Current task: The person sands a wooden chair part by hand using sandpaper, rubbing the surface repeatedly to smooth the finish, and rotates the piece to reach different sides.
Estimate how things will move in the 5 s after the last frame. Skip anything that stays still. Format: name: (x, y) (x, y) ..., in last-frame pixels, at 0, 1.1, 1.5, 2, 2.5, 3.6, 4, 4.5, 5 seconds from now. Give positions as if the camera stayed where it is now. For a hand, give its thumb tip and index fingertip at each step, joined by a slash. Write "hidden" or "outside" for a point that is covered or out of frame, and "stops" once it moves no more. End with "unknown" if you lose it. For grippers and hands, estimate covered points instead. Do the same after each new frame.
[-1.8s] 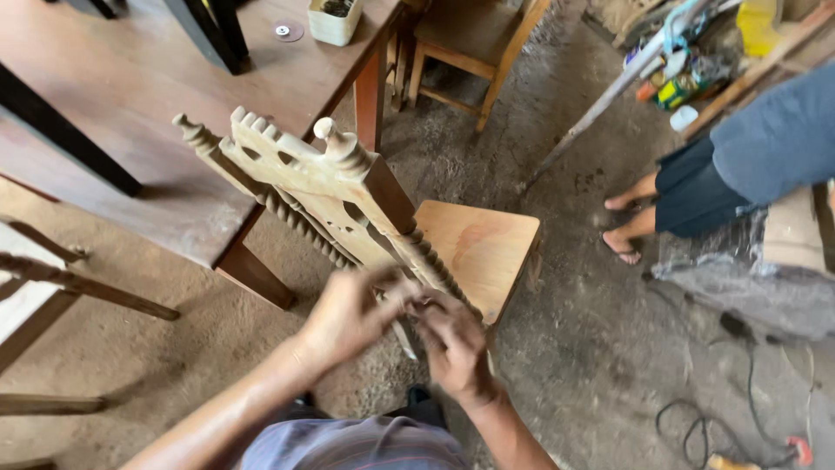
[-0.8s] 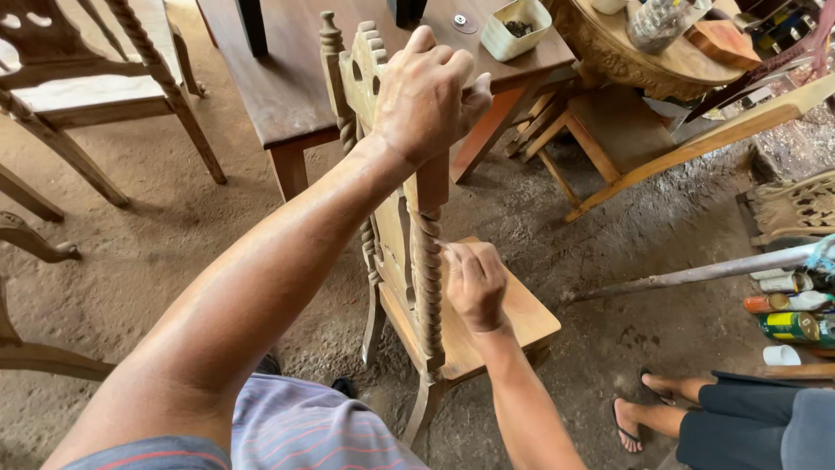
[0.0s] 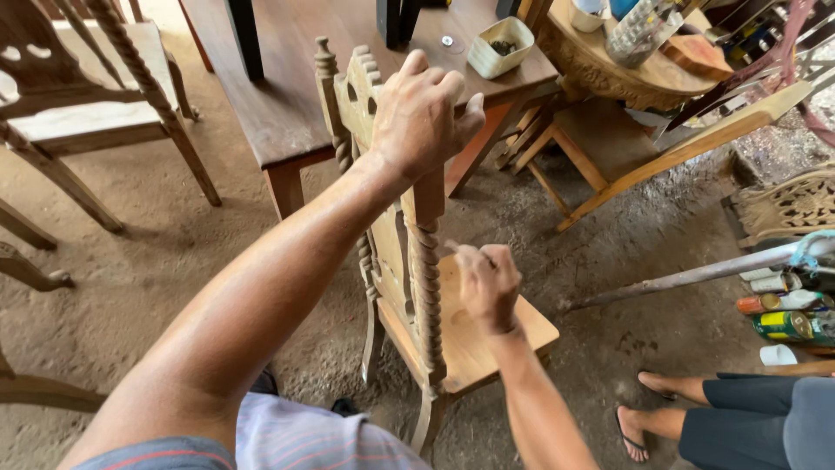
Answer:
folded reddish sandpaper: (454, 247) (402, 235) (402, 242) (445, 280) (453, 285) (424, 292) (434, 291) (420, 260) (441, 274)
right hand: (447, 245)/(451, 243) (414, 246)/(405, 239) (414, 240)/(406, 235) (447, 285)/(449, 277) (453, 287)/(452, 282) (419, 287)/(423, 274) (439, 298)/(439, 287) (419, 263)/(433, 267) (419, 260)/(442, 265)

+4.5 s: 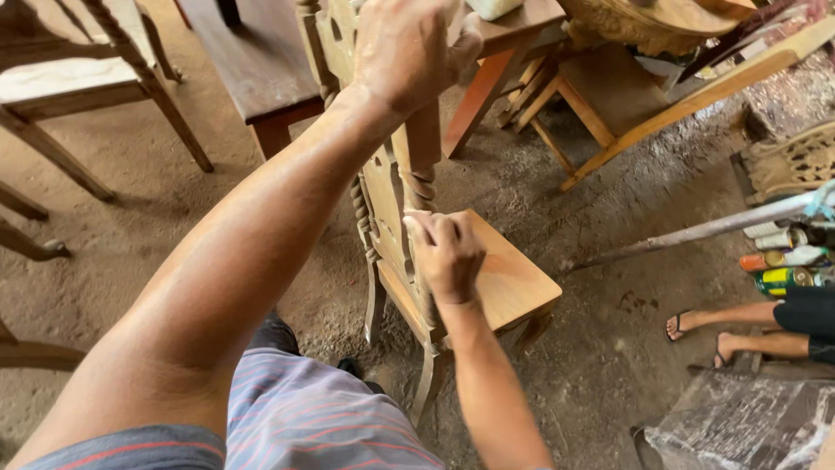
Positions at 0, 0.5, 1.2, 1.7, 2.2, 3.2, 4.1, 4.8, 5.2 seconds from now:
folded reddish sandpaper: (416, 218) (438, 232) (426, 234) (430, 223) (400, 186) (354, 249) (393, 301) (406, 109) (397, 153)
left hand: (469, 26)/(447, 18) (472, 20)/(443, 22) (473, 23)/(442, 25) (472, 17)/(440, 25) (469, 23)/(435, 37) (354, 278)/(381, 229) (379, 291)/(396, 298) (423, 151)/(395, 107) (417, 173)/(402, 131)
right hand: (415, 221)/(430, 226) (414, 217)/(440, 223) (424, 236)/(431, 230) (433, 235)/(435, 227) (410, 192)/(410, 189) (346, 244)/(371, 252) (389, 307)/(401, 295) (455, 229)/(451, 220) (456, 223)/(450, 213)

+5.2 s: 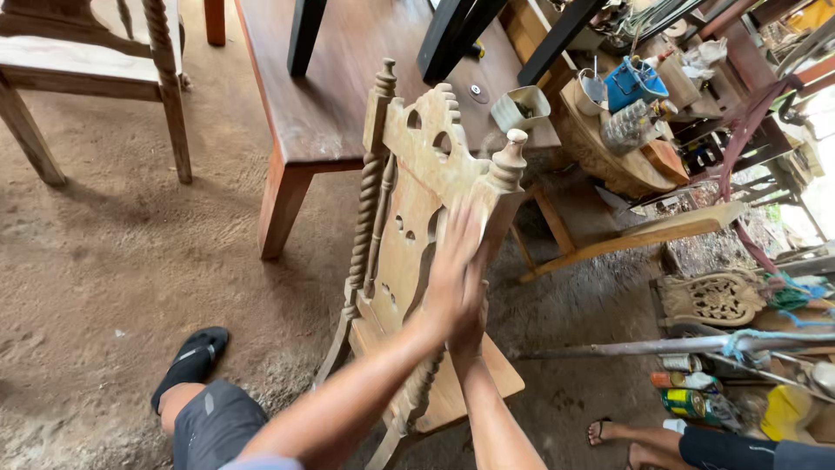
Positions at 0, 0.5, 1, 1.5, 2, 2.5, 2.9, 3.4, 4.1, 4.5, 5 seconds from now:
folded reddish sandpaper: (467, 222) (493, 189) (469, 226) (457, 275) (501, 164) (471, 256) (508, 202) (500, 241) (462, 219) (483, 238) (507, 197)
left hand: (479, 242)/(478, 206) (487, 233)/(483, 195) (481, 252)/(484, 208) (453, 298)/(464, 263) (495, 213)/(497, 177) (481, 265)/(487, 226) (511, 219)/(518, 182) (496, 262)/(521, 222) (445, 208)/(457, 224) (452, 245)/(446, 219) (479, 105)/(488, 78)
right hand: (469, 287)/(461, 276) (471, 288)/(460, 273) (473, 284)/(466, 267) (477, 288)/(463, 276) (485, 286)/(458, 283) (483, 281)/(462, 277) (477, 290)/(463, 273) (486, 284)/(459, 273) (492, 274)/(494, 264) (480, 245)/(492, 225) (487, 200)/(510, 179)

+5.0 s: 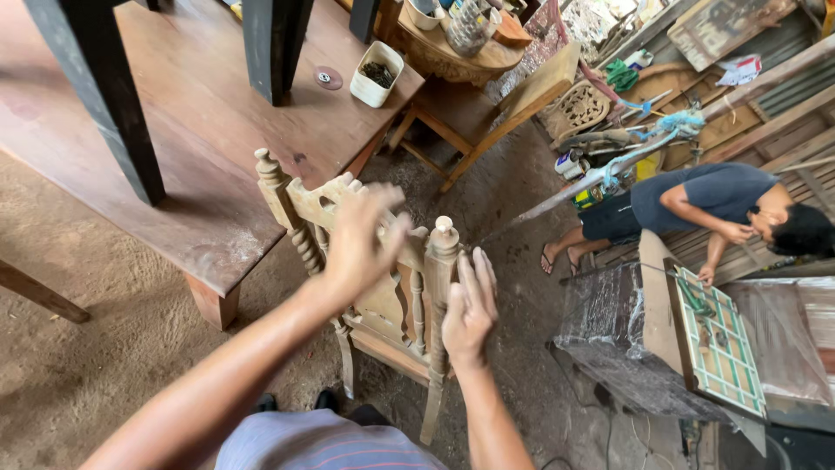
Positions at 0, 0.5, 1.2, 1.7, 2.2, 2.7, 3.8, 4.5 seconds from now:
folded reddish sandpaper: (467, 272) (491, 262) (464, 238) (435, 234) (450, 228) (448, 235) (468, 230) (520, 193)
left hand: (407, 218)/(400, 192) (401, 173)/(383, 188) (402, 178)/(377, 191) (403, 179)/(380, 192) (406, 177)/(382, 194) stops
right hand: (454, 281)/(461, 254) (477, 253)/(498, 233) (460, 243)/(441, 228) (445, 239)/(428, 222) (448, 234)/(434, 215) (463, 243)/(447, 238) (458, 229)/(439, 219) (510, 212)/(511, 190)

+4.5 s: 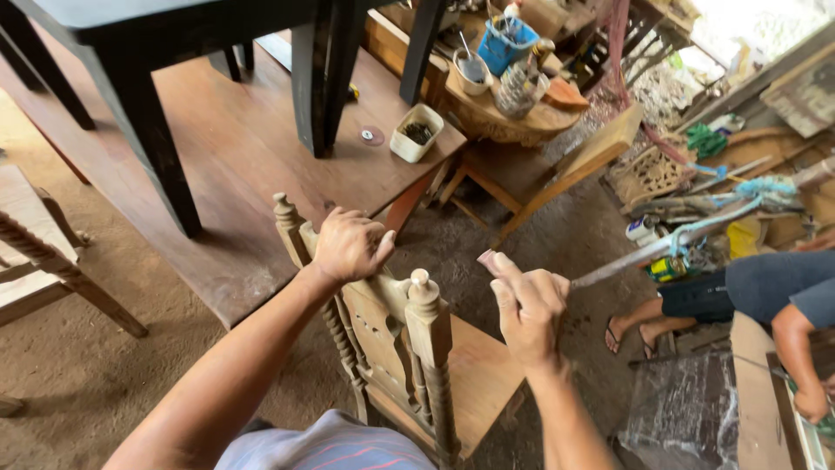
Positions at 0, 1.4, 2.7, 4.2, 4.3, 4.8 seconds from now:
folded reddish sandpaper: (492, 262) (393, 291) (408, 254) (381, 278) (372, 286) (363, 278)
left hand: (392, 241)/(379, 249) (369, 287)/(371, 268) (359, 288)/(361, 262) (358, 284)/(362, 258) (358, 288)/(361, 260) (354, 281)/(360, 256)
right hand: (482, 282)/(479, 260) (371, 306)/(391, 280) (397, 273)/(417, 252) (383, 300)/(394, 254) (382, 305)/(387, 257) (368, 308)/(372, 282)

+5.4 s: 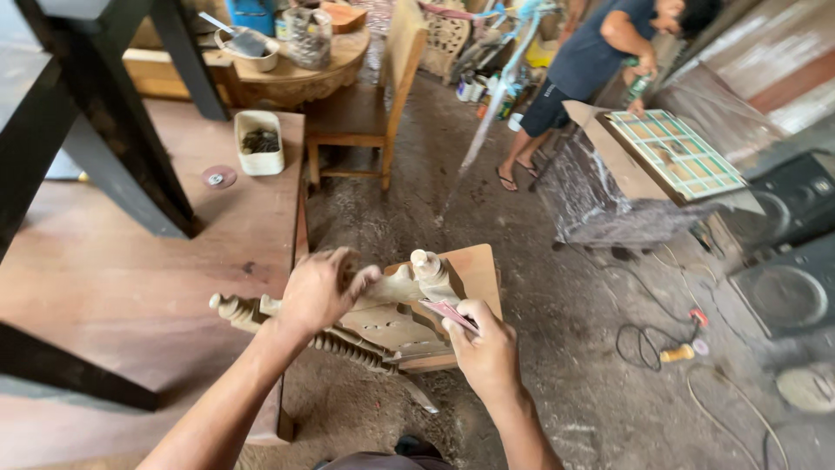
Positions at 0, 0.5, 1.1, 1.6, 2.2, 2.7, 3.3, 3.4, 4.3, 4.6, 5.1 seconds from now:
folded reddish sandpaper: (449, 315) (429, 251) (434, 249) (494, 267) (440, 240) (436, 226) (429, 269) (417, 253) (456, 277) (449, 267) (379, 311)
left hand: (378, 279)/(357, 255) (371, 253)/(359, 273) (378, 257)/(365, 268) (471, 319)/(442, 293) (455, 235)/(427, 245) (447, 222)/(423, 234) (447, 250)/(419, 273) (424, 234)/(404, 261) (472, 273)/(446, 281) (453, 271)/(438, 282) (394, 306)/(385, 304)
right hand: (447, 322)/(459, 312) (417, 260)/(443, 244) (431, 264)/(454, 233) (494, 272)/(500, 268) (442, 307)/(451, 257) (441, 305)/(457, 270) (448, 312)/(464, 278) stops

